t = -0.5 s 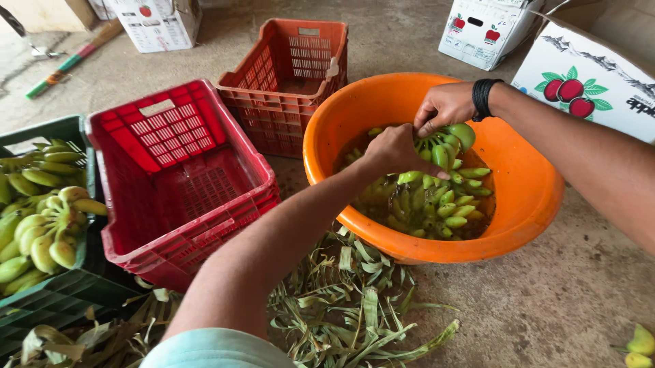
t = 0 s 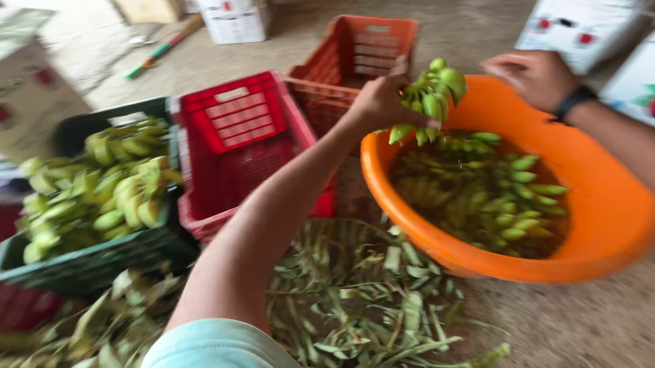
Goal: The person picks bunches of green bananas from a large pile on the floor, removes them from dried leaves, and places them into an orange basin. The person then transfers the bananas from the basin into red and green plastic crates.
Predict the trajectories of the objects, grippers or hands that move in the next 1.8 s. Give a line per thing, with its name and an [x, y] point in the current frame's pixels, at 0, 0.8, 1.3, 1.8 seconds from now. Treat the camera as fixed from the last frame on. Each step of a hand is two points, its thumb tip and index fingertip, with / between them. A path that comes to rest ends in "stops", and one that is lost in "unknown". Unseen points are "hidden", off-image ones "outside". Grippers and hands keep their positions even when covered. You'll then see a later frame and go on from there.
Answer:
bunch of green bananas: [430, 98] [135, 146] [132, 132] [132, 132]
left hand: [429, 127]/[407, 96] [105, 127]/[82, 133] [147, 129]/[133, 125] [224, 119]/[222, 116]
right hand: [491, 76]/[487, 71] [460, 177]/[459, 171] [475, 134]/[472, 115] [534, 173]/[525, 155]

